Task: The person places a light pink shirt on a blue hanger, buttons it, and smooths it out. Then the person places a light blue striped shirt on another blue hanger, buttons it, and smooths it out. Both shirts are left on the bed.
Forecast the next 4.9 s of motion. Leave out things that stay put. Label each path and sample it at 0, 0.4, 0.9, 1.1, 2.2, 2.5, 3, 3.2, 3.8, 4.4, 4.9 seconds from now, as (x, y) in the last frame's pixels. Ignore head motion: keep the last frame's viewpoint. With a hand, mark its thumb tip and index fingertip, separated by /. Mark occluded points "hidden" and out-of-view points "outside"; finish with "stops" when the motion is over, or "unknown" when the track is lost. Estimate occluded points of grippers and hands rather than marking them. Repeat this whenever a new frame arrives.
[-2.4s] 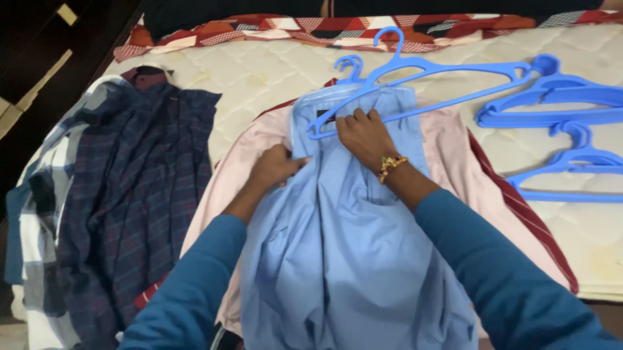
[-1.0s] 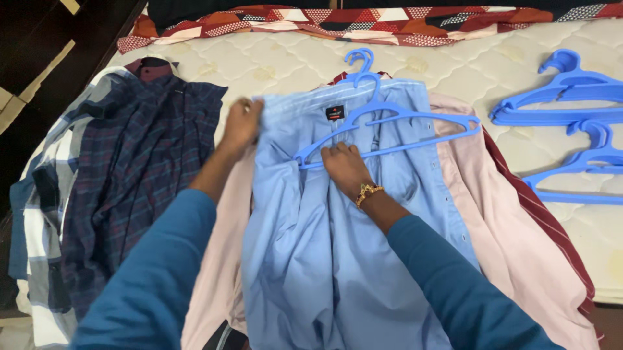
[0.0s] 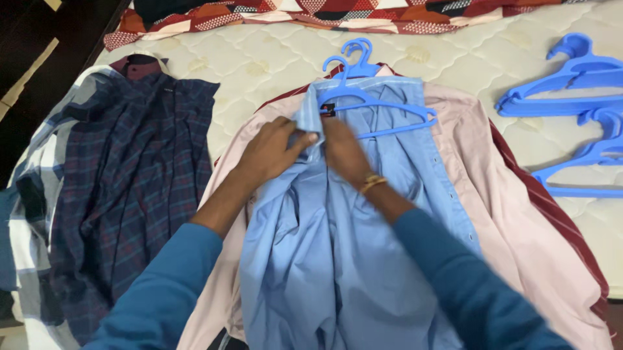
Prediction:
light blue striped shirt: (346, 228) (356, 218) (358, 222) (362, 220) (350, 230) (349, 244) (361, 263) (363, 256) (358, 260) (373, 264) (372, 270)
left hand: (313, 141)/(302, 135) (327, 133)/(318, 106) (317, 140)/(323, 131) (323, 147)/(331, 139) (293, 145)/(291, 117) (270, 197)/(250, 190) (311, 183)/(297, 183) (262, 173)/(259, 166) (256, 211)/(254, 222) (355, 259)/(354, 240) (328, 236)/(319, 225)
right hand: (326, 141)/(319, 124) (417, 127)/(433, 124) (464, 101)/(457, 95) (489, 68)/(478, 69) (353, 168)/(359, 163) (311, 217)/(312, 204) (269, 243)/(283, 231) (304, 207)/(305, 215) (346, 191)/(338, 198) (427, 185)/(435, 188) (497, 268)/(519, 260)

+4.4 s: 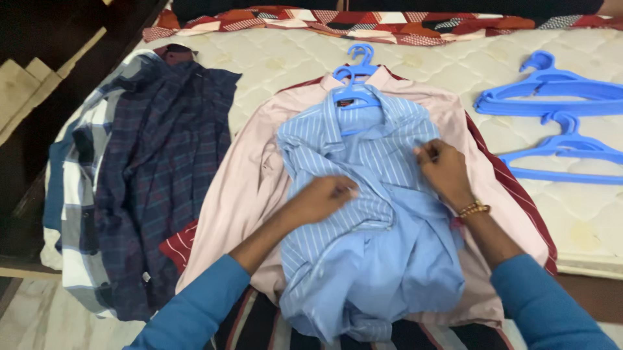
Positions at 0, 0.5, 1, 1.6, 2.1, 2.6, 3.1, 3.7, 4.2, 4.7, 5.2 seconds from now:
light blue striped shirt: (370, 209) (368, 208) (371, 201) (373, 203) (372, 198) (380, 199) (374, 199) (372, 200) (369, 196) (368, 195) (373, 199)
left hand: (357, 195)/(357, 186) (336, 183)/(329, 175) (331, 146)/(325, 142) (347, 139)/(336, 138) (316, 121)/(315, 125) (299, 177)/(289, 184) (263, 157)/(265, 160) (258, 176)/(260, 167) (276, 198)/(286, 197) (211, 167)/(222, 170) (191, 235)/(189, 237)
right hand: (416, 149)/(423, 155) (464, 200)/(481, 197) (383, 199)/(401, 192) (385, 138)/(393, 129) (376, 137)/(384, 127) (312, 202)/(300, 200) (375, 180)/(370, 178) (288, 199)/(272, 184) (303, 158)/(304, 158) (266, 179)/(238, 187) (234, 251)/(235, 259)

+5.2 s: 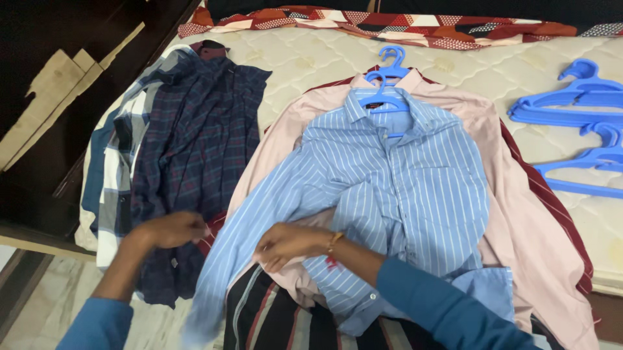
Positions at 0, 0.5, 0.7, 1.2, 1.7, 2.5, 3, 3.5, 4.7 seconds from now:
light blue striped shirt: (394, 204) (386, 203) (382, 201) (385, 197) (383, 189) (384, 188) (389, 190) (386, 183) (385, 166)
blue plastic hanger: (382, 102) (382, 102) (382, 102) (381, 96) (401, 63) (385, 84) (392, 86) (389, 81) (384, 59)
left hand: (210, 232)/(208, 234) (286, 135)/(279, 129) (306, 134)/(301, 121) (324, 150)/(316, 125) (308, 114)/(296, 92) (337, 98)/(325, 82) (351, 91)/(344, 87) (367, 110)/(356, 77) (372, 93)/(372, 72)
right hand: (253, 251)/(254, 259) (400, 111)/(396, 113) (439, 108)/(441, 105) (432, 143)/(437, 117) (460, 126)/(459, 112) (444, 108)/(448, 102) (426, 92)/(432, 88) (417, 79)/(426, 87) (410, 90)/(409, 75)

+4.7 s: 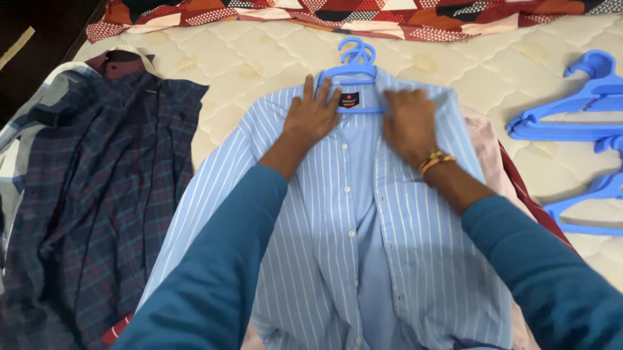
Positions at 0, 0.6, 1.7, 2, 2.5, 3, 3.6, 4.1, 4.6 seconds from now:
light blue striped shirt: (362, 214) (359, 241) (350, 268) (353, 261) (351, 277) (350, 269) (353, 233) (351, 242) (349, 244)
blue plastic hanger: (352, 76) (346, 91) stops
left hand: (340, 117)/(338, 88) (339, 168)/(318, 154) (322, 290)/(313, 291) (341, 332)/(322, 327) (329, 338)/(314, 342) (331, 245)/(323, 249) (333, 163)/(341, 125) (338, 174)/(331, 174) (345, 171)/(343, 173)
right hand: (389, 117)/(387, 96) (380, 185)/(382, 169) (400, 296)/(422, 295) outside/(404, 347) outside (378, 204)/(383, 202) (363, 166)/(364, 132) (350, 180)/(364, 178) (363, 169)/(362, 173)

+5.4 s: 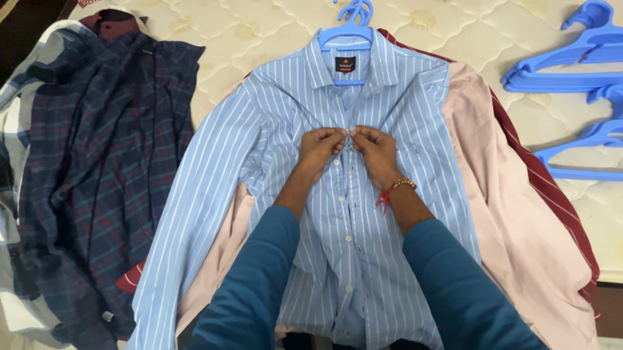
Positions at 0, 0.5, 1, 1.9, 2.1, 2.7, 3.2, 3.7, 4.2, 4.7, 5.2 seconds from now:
light blue striped shirt: (350, 190) (349, 189) (350, 189) (349, 190) (348, 189) (349, 189) (345, 200) (345, 210) (347, 207) (348, 202) (348, 199)
left hand: (344, 134)/(346, 133) (343, 134)/(345, 135) (343, 137)/(346, 136) (342, 140)/(343, 138) (343, 137)/(344, 140) (345, 136)/(345, 141) (342, 182)/(325, 176) (324, 243)/(323, 240) (333, 184)/(331, 177) (343, 179)/(340, 182) (343, 181)/(342, 180)
right hand: (352, 133)/(350, 129) (355, 136)/(351, 131) (354, 135)/(351, 132) (348, 140)/(348, 137) (348, 141)/(349, 138) (355, 138)/(351, 137) (352, 177)/(353, 165) (357, 206)/(365, 206) (346, 189)/(350, 176) (354, 177)/(357, 178) (351, 182)/(349, 176)

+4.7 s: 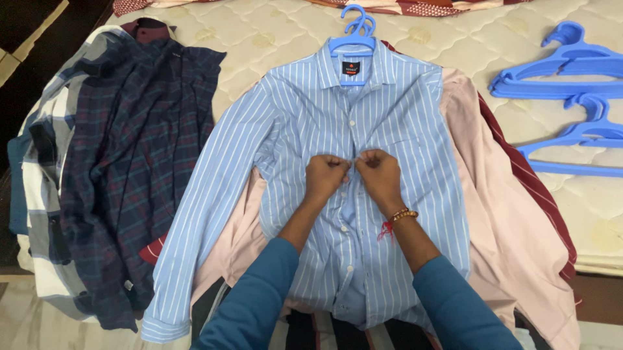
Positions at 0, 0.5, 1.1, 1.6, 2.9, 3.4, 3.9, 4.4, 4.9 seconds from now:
left hand: (348, 163)/(346, 166) (348, 166)/(348, 165) (347, 169)/(348, 168) (346, 165)/(344, 170) (295, 156)/(289, 146) (246, 149)/(248, 141) (236, 107)/(231, 101) (300, 164)/(296, 156) (347, 236)/(335, 216)
right hand: (358, 161)/(361, 162) (356, 166)/(354, 161) (355, 167)/(354, 165) (348, 170)/(351, 171) (389, 166)/(388, 155) (440, 140)/(449, 137) (435, 103)/(440, 105) (372, 165)/(378, 159) (363, 184)/(374, 171)

